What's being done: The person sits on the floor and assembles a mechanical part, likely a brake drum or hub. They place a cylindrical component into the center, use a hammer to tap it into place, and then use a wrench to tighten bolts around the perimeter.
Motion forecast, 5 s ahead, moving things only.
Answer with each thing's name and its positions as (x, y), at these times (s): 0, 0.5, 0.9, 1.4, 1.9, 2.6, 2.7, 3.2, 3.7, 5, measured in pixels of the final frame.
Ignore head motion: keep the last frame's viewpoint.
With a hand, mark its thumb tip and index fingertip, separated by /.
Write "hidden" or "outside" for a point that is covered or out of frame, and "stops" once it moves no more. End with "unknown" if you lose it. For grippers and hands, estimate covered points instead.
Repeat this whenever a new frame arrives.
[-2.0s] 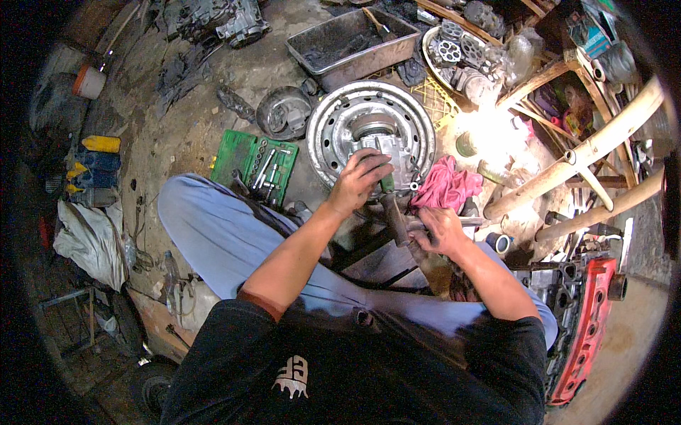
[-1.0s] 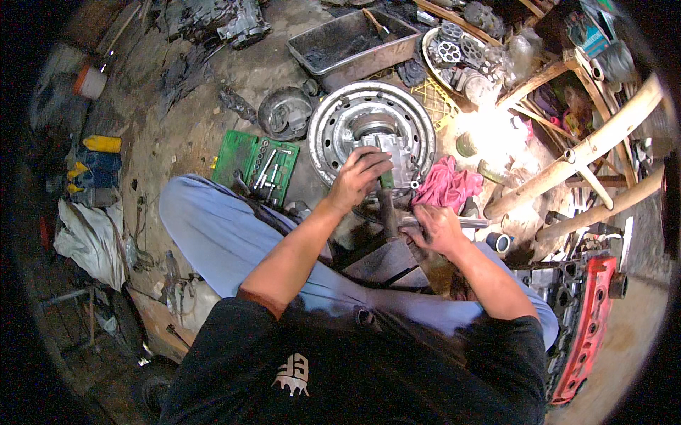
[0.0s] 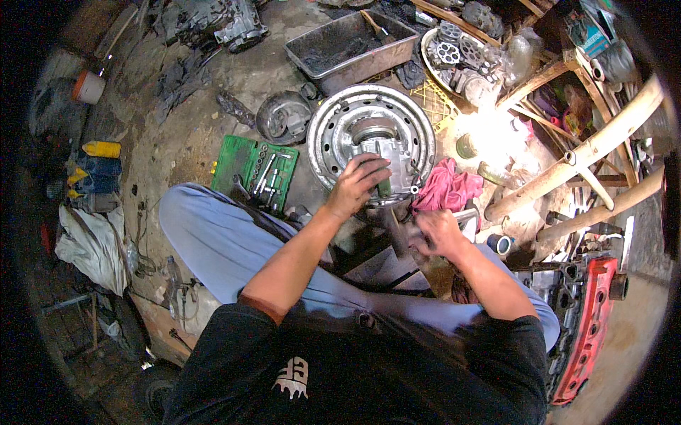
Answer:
right hand: (410, 243)/(415, 220) (406, 244)/(414, 225) (408, 236)/(417, 219) (416, 252)/(415, 231) (413, 245)/(412, 224) (418, 244)/(415, 220) (418, 242)/(417, 218) (422, 250)/(422, 228) (426, 248)/(425, 228) (422, 244)/(422, 226)

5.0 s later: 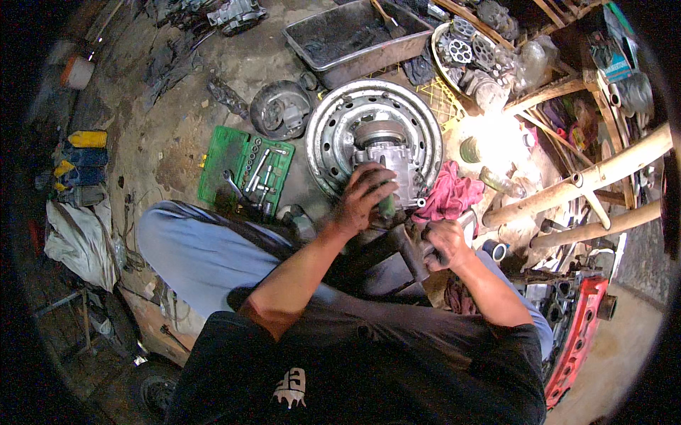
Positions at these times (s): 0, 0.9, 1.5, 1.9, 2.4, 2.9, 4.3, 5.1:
metal-handled hammer: (432, 240) (542, 235) (445, 192) (420, 185) (416, 191) (416, 191) (425, 181) (422, 176)
green-handled screwdriver: (385, 202) (339, 121) (356, 125) (356, 131) (345, 135) (347, 134) (337, 132) (330, 130)
silver compressor with pulley: (384, 160) (384, 160) (385, 172) (380, 174) (372, 177) (374, 176) (376, 160) (368, 159)
left hand: (384, 199)/(395, 182) (358, 136)/(353, 115) (388, 147)/(346, 130) (391, 155)/(345, 137) (376, 156)/(339, 138) (382, 158)/(342, 140) (359, 141)/(335, 120) (351, 138)/(330, 121)
right hand: (424, 256)/(427, 239) (534, 206)/(545, 205) (434, 166)/(438, 166) (411, 162)/(418, 167) (403, 168)/(411, 173) (399, 169)/(404, 169) (408, 159)/(409, 158) (403, 155)/(403, 152)

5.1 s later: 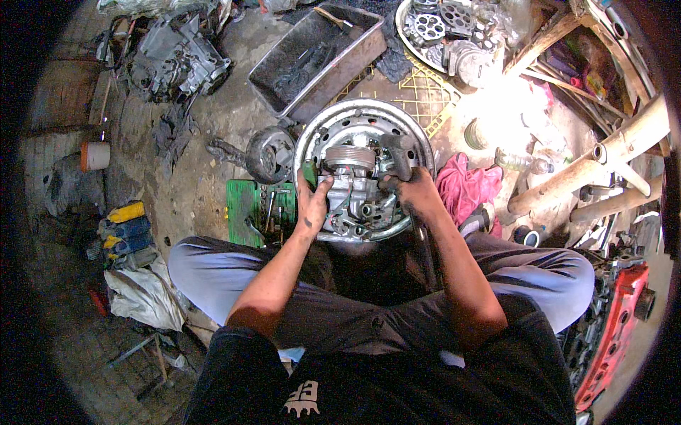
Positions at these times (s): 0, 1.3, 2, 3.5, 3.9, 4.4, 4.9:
metal-handled hammer: (412, 193) (412, 215) (410, 209) (407, 209) (407, 208) (395, 213) (412, 199)
green-handled screwdriver: (310, 174) (299, 221) (319, 228) (311, 217) (313, 215) (302, 211) (298, 204)
left hand: (329, 178)/(310, 162) (311, 221)/(311, 218) (335, 222)/(338, 224) (327, 211)/(321, 207) (341, 210)/(321, 210) (310, 202)/(315, 202) (303, 198)/(307, 196)
right hand: (384, 179)/(389, 172) (379, 203)/(391, 194) (382, 196)/(391, 191) (381, 197)/(389, 192) (383, 193)/(389, 192) (364, 201)/(375, 198) (388, 179)/(393, 180)

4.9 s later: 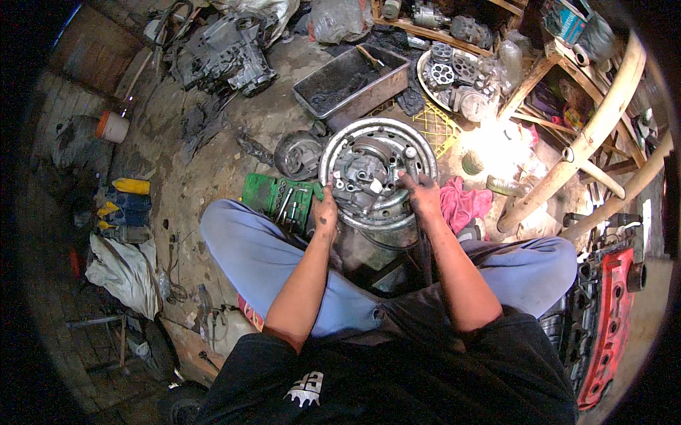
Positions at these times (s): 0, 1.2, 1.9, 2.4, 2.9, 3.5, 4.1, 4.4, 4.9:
metal-handled hammer: (418, 195) (403, 189) (405, 200) (456, 205) (460, 222) (453, 222) (434, 220) stops
green-handled screwdriver: (318, 192) (318, 182) (318, 182) (352, 193) (439, 221) (443, 226) (434, 228) stops
silver compressor with pulley: (363, 178) (362, 174) (363, 178) (367, 175) (367, 175) (367, 175) (364, 187) (367, 181) (378, 171)
left hand: (326, 186)/(326, 189) (332, 171)/(328, 185) (338, 171)/(331, 183) (374, 186)/(359, 181) (439, 228)/(438, 216) (442, 239)/(439, 229) (326, 177)/(332, 177) (344, 171)/(345, 171) (354, 157)/(357, 160)
right hand: (402, 175)/(404, 180) (383, 169)/(387, 172) (385, 167)/(391, 176) (452, 166)/(453, 176) (455, 202)/(465, 196) (456, 190)/(459, 190) (362, 213)/(383, 182) (358, 208)/(381, 179) (398, 164)/(404, 167)

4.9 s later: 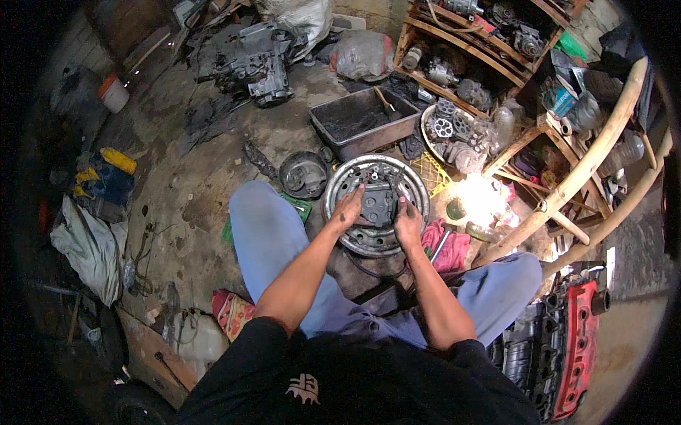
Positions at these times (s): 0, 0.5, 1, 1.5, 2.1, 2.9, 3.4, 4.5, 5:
silver compressor with pulley: (378, 202) (388, 192) (391, 191) (391, 192) (387, 193) (391, 196) (385, 194) (382, 189) (382, 189)
left hand: (362, 185)/(360, 189) (375, 173)/(367, 176) (375, 174)/(367, 170) (377, 176)/(371, 170) (353, 163)/(372, 168) (360, 163)/(369, 176) (363, 171)/(374, 178) (327, 243)/(320, 239) (346, 208)/(339, 206)
right hand: (401, 197)/(402, 202) (419, 186)/(411, 192) (421, 182)/(428, 175) (415, 179)/(410, 181) (424, 178)/(407, 175) (419, 186)/(409, 176) (410, 181)/(398, 174) (326, 205)/(324, 195) (345, 185)/(346, 178)

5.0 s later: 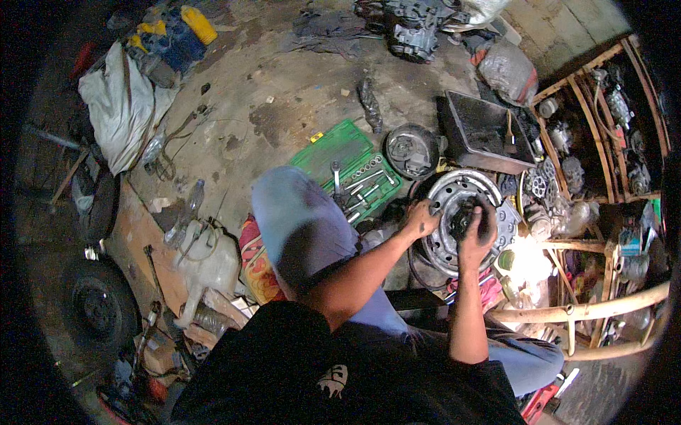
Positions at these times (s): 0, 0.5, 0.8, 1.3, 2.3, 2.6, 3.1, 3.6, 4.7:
left hand: (443, 212)/(432, 204) (457, 201)/(449, 193) (457, 161)/(450, 149) (212, 44)/(236, 16) (98, 293)/(87, 268) (104, 359)/(92, 335) (95, 222)/(91, 198) (316, 171)/(313, 161) (341, 201)/(338, 192)

